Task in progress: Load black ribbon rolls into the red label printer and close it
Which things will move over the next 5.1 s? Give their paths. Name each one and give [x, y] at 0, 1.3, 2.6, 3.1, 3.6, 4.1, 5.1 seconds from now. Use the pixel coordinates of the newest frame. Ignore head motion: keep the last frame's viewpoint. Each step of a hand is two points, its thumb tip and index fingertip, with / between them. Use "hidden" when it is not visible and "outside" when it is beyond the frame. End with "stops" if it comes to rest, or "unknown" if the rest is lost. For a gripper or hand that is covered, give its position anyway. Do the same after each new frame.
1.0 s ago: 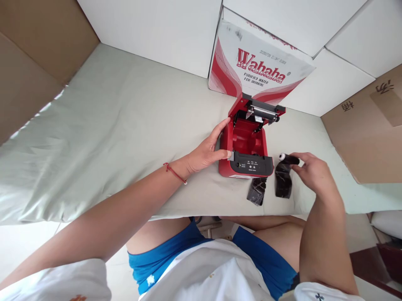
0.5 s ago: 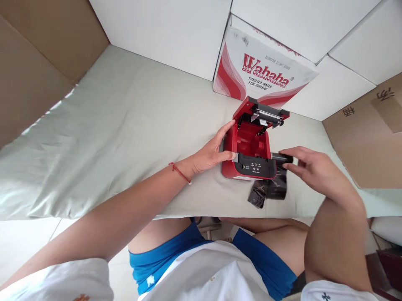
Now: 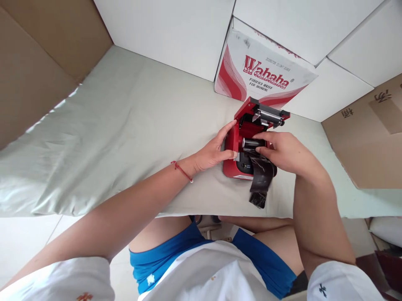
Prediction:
red label printer with hinged lid: [249, 138] [250, 143] [254, 146] [253, 147] [256, 147] [255, 148] [252, 143]
black ribbon roll with long tail: [255, 149] [248, 152] [256, 162] [256, 166] [255, 166] [255, 166] [252, 151]
left hand: [240, 156]/[239, 120] [239, 156]/[240, 120] [230, 143]/[245, 150] [236, 153]/[241, 135] [223, 152]/[238, 156] [217, 170]/[234, 170] [224, 174]/[218, 185]
right hand: [259, 148]/[251, 141] [260, 172]/[253, 163] [271, 152]/[258, 153] [267, 180]/[261, 169] [260, 185]/[259, 174] [260, 185]/[260, 174] [269, 147]/[258, 144]

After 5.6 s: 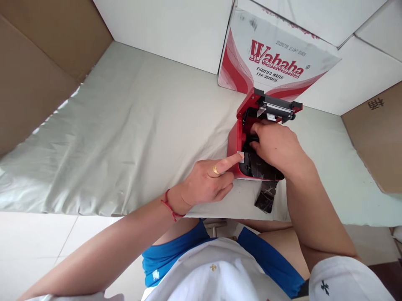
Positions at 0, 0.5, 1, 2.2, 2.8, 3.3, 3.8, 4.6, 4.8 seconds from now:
red label printer with hinged lid: [251, 138] [256, 141] [258, 144] [252, 138] [256, 139] [257, 141] [257, 146] [258, 146] [258, 142]
black ribbon roll with long tail: [255, 146] [283, 144] [294, 177] [294, 169] stops
black ribbon roll with short tail: [266, 197] [266, 197] [266, 197] [255, 149] [253, 154] [255, 155] [261, 166] [262, 167] [258, 155]
left hand: [226, 174]/[221, 187] [225, 174]/[218, 187] [226, 173]/[219, 186] [227, 173]/[221, 185] [232, 179]/[254, 172] [231, 177]/[250, 174] [232, 178]/[248, 176] [221, 172]/[244, 154] [219, 171]/[243, 154]
right hand: [257, 143]/[253, 136] [286, 151]/[281, 137] [289, 168]/[287, 160] [263, 143]/[260, 143] [275, 187]/[260, 173] [285, 113]/[283, 93] [274, 160]/[261, 147] [281, 193]/[267, 188] [284, 189]/[269, 185]

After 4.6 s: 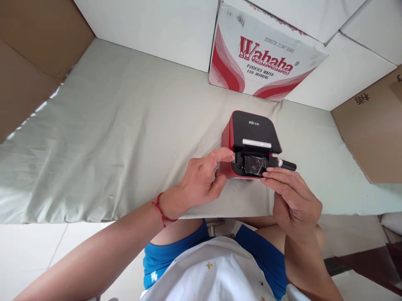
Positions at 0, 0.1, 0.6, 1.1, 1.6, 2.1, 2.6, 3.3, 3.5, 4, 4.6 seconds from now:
red label printer with hinged lid: [250, 144] [250, 140] [245, 137] [251, 143] [253, 144] [252, 144] [250, 143] [244, 137] [244, 137] [250, 141] [248, 144]
black ribbon roll with long tail: [286, 166] [286, 166] [286, 166] [286, 166] [287, 171] [279, 148] [365, 233] [249, 147] [249, 148] [250, 157] [259, 164]
black ribbon roll with short tail: [254, 165] [250, 153] [249, 149] [292, 165] [264, 198] stops
left hand: [215, 171]/[236, 153] [213, 171]/[235, 152] [220, 171]/[234, 169] [219, 171]/[234, 170] [217, 171]/[235, 168] [218, 170]/[233, 168] [217, 171]/[234, 167] [220, 173]/[240, 162] [220, 174]/[246, 164] [220, 172]/[242, 168] [212, 165]/[232, 136]
right hand: [274, 190]/[260, 185] [277, 185]/[262, 182] [250, 146]/[247, 143] [297, 165]/[294, 157] [289, 169]/[286, 160] [280, 151]/[271, 140] [358, 202]/[329, 192] [247, 143]/[241, 137] [243, 142]/[240, 140] [266, 122]/[265, 103] [279, 159]/[255, 145]

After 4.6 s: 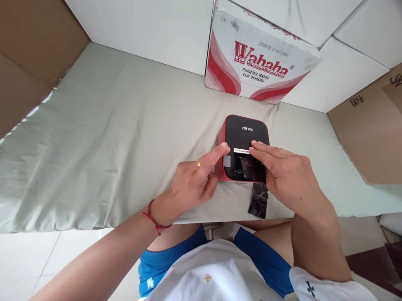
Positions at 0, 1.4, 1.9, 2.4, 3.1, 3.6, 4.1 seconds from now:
left hand: [208, 170]/[225, 142] outside/[294, 288] outside/[280, 283] outside/[271, 278] [233, 249]/[262, 228] [206, 176]/[226, 170] [207, 161]/[230, 161]
right hand: [274, 162]/[250, 149] [248, 253]/[235, 242] [238, 251]/[229, 239] [236, 243]/[228, 235] [226, 247]/[219, 240] [289, 189]/[291, 174] [259, 183]/[254, 176]

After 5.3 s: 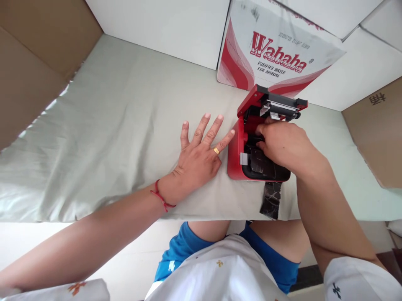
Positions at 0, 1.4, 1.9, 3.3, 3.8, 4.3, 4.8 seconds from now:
red label printer with hinged lid: [254, 140] [261, 145] [258, 143] [259, 141] [259, 141] [258, 145] [259, 148]
black ribbon roll with long tail: [258, 149] [303, 173] stops
black ribbon roll with short tail: [271, 200] [274, 195] [285, 149] [256, 148] [259, 151] [259, 160] [259, 169]
left hand: [213, 153]/[235, 133] [217, 160]/[243, 157] [224, 164]/[244, 158] [223, 164]/[246, 156] [233, 184]/[259, 180] [235, 192]/[258, 194] [217, 161]/[246, 143]
right hand: [263, 144]/[260, 140] [281, 178]/[273, 170] [288, 152]/[270, 138] [268, 174]/[259, 164] [286, 170]/[284, 153] [289, 131]/[277, 120] [266, 165]/[262, 149]

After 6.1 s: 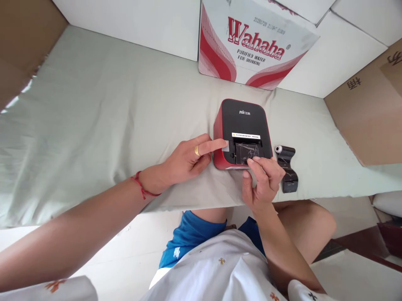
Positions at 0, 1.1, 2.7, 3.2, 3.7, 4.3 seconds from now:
red label printer with hinged lid: [242, 135] [243, 130] [243, 130] [233, 124] [234, 127] [239, 132]
black ribbon roll with long tail: [286, 159] [286, 159] hidden [245, 133] [242, 146] [245, 146]
black ribbon roll with short tail: [247, 153] [243, 136] [243, 136] hidden hidden hidden
left hand: [208, 153]/[227, 144] [212, 244]/[208, 244] [240, 217]/[240, 216] [241, 189]/[246, 190] [239, 197]/[244, 198] [240, 177]/[254, 170]
right hand: [248, 173]/[247, 160] [270, 132]/[260, 131] unknown

